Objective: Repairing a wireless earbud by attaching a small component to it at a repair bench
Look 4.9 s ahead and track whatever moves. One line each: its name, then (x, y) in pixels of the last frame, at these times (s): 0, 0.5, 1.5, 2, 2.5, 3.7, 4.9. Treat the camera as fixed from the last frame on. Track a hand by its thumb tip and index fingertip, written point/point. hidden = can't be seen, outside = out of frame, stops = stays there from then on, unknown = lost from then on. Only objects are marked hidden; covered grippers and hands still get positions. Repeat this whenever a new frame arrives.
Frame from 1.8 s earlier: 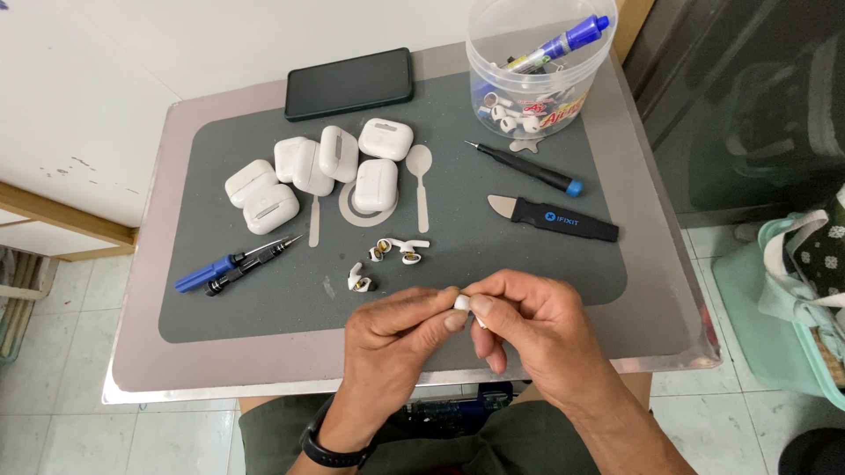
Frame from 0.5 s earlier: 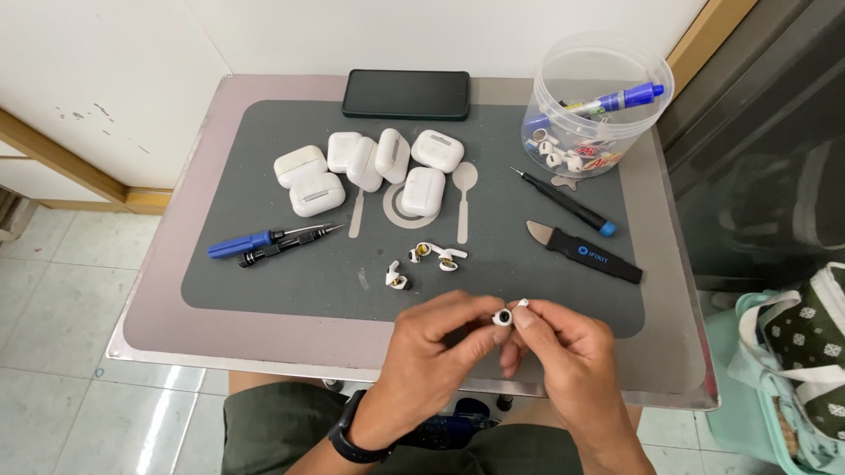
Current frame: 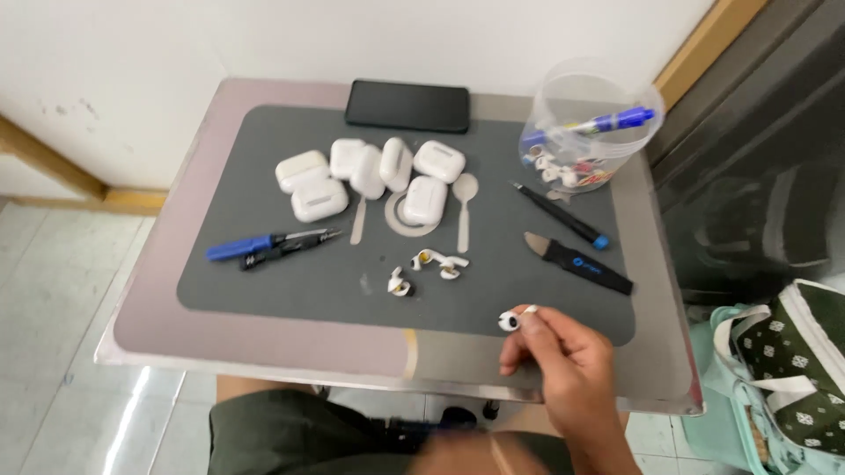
white wireless earbud: (514, 318) (577, 251) hidden hidden hidden hidden hidden
white wireless earbud: (397, 282) (397, 282) (427, 309) (476, 321) (496, 313) stops
right hand: (529, 316)/(511, 332) (588, 262)/(571, 297) (469, 322)/(469, 289) (488, 324)/(487, 320) (521, 318)/(521, 294) (509, 324)/(508, 309) (502, 330)/(503, 317)

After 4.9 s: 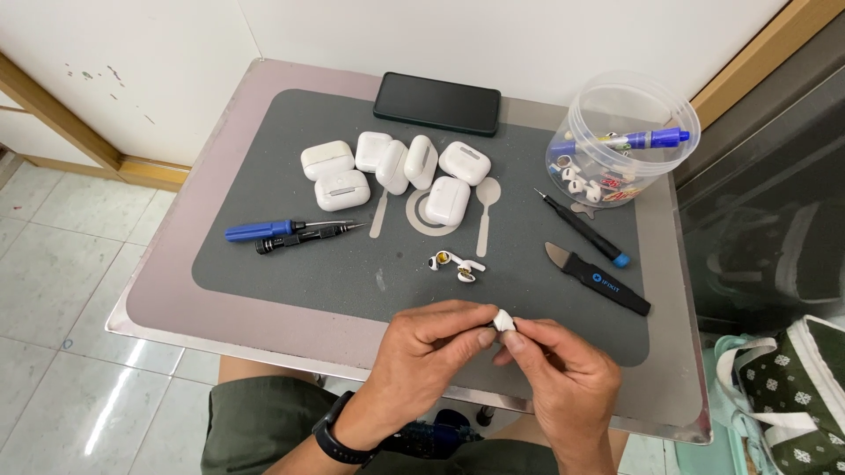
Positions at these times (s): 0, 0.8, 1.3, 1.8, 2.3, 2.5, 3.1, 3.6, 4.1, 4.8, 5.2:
white wireless earbud: (503, 322) (503, 323) (502, 324) (504, 321) (497, 305) (499, 305) (490, 316) (491, 318) (505, 322) (667, 118) hidden
left hand: (492, 334)/(503, 313) (496, 336)/(506, 312) (491, 333)/(504, 313) (493, 332)/(507, 310) (481, 314)/(497, 294) (479, 314)/(495, 291) (481, 324)/(492, 303) (484, 327)/(491, 304) (497, 337)/(507, 313) (502, 342)/(513, 332) (493, 330)/(502, 315)
right hand: (509, 336)/(511, 323) (505, 338)/(509, 317) (505, 339)/(504, 319) (506, 337)/(508, 314) (502, 319)/(497, 298) (508, 316)/(507, 288) (491, 340)/(490, 302) (494, 345)/(492, 309) (512, 340)/(507, 314) (675, 125)/(671, 130) (532, 288)/(527, 281)

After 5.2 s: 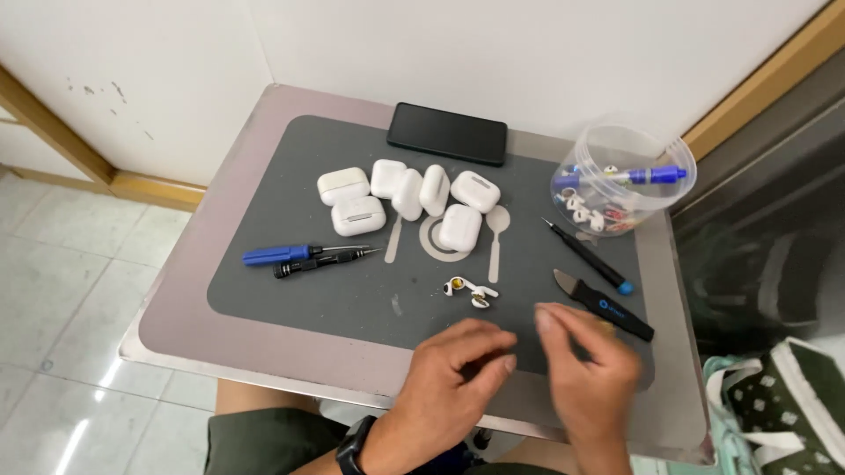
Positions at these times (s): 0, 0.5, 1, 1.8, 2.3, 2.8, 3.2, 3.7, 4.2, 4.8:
white wireless earbud: (457, 284) (467, 305) (479, 329) (481, 336) (480, 338) (480, 335) (488, 340) stops
left hand: (511, 358)/(519, 342) (440, 302)/(454, 307) (470, 339)/(487, 315) (476, 348)/(475, 323) (472, 347)/(482, 326) (472, 344)/(474, 322) (486, 355)/(492, 329) (482, 353)/(490, 333) stops
right hand: (545, 315)/(540, 309) (521, 324)/(532, 302) (478, 347)/(489, 308) (490, 356)/(495, 331) (486, 359)/(488, 336) (489, 357)/(490, 330) (488, 358)/(496, 334) (488, 357)/(495, 338) stops

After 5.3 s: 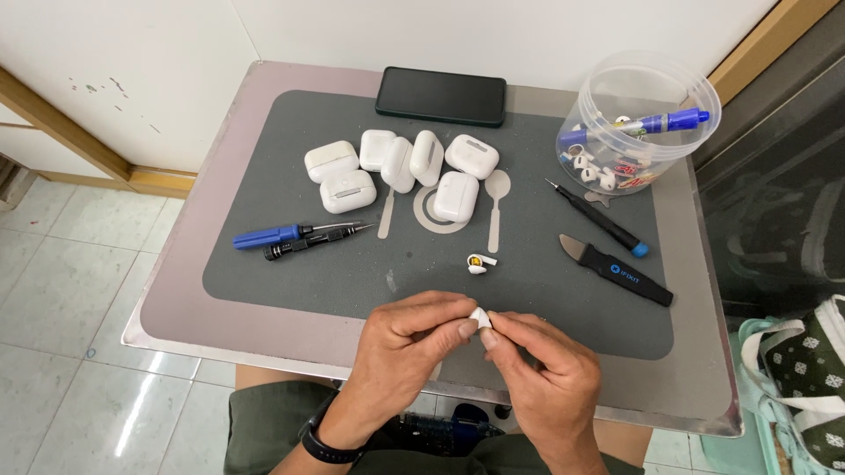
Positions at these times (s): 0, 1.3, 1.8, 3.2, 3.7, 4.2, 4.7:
white wireless earbud: (481, 319) (478, 319) (477, 318) (472, 303) (472, 310) (491, 313) hidden
left hand: (474, 326)/(481, 308) (466, 322)/(479, 309) (467, 318)/(480, 305) (461, 318)/(474, 282) (467, 311)/(482, 315) (478, 334)/(485, 308) (432, 299)/(449, 279)
right hand: (485, 335)/(488, 317) (482, 333)/(483, 317) (484, 333)/(487, 315) (487, 309)/(474, 292) (486, 322)/(478, 304) (491, 314)/(489, 327) (623, 170)/(638, 197)

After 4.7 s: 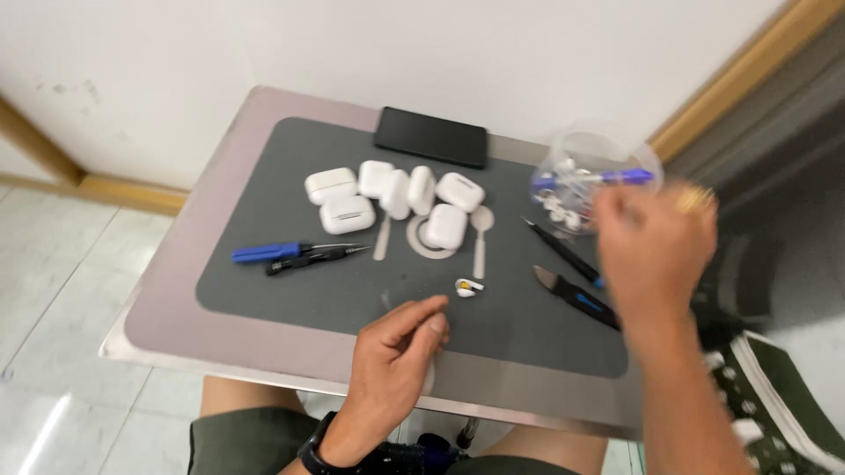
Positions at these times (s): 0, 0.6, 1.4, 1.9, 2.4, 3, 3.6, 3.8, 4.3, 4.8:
white wireless earbud: (467, 288) (471, 289) (477, 322) (471, 327) (476, 331) (478, 335) (484, 339) (490, 343) (481, 340) (473, 340)
left hand: (436, 315)/(452, 298) (458, 320)/(458, 293) (464, 332)/(475, 303) (470, 342)/(469, 311) (471, 344)/(478, 328) (468, 343)/(475, 330) (475, 347)/(483, 337) (477, 358)/(484, 341) (471, 347)/(480, 333) (466, 338)/(471, 330)
right hand: (600, 215)/(609, 239) (483, 300)/(478, 298) (479, 339)/(481, 314) (477, 343)/(480, 324) (480, 343)/(477, 330) (482, 348)/(479, 333) (488, 346)/(479, 334) (493, 350)/(480, 346) (488, 349)/(471, 333) (480, 347)/(470, 321)

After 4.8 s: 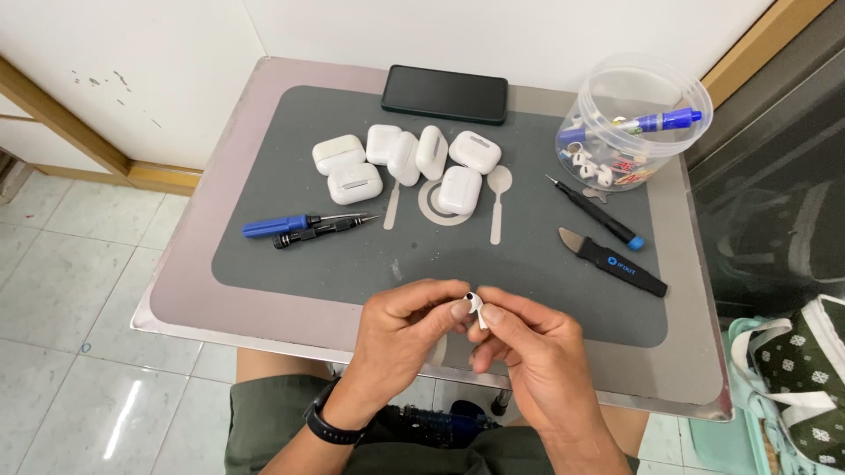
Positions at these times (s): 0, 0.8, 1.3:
left hand: (466, 304)/(474, 295) (461, 293)/(466, 319) (469, 302)/(480, 323)
right hand: (487, 313)/(477, 287) (477, 321)/(465, 339) (481, 317)/(476, 340)

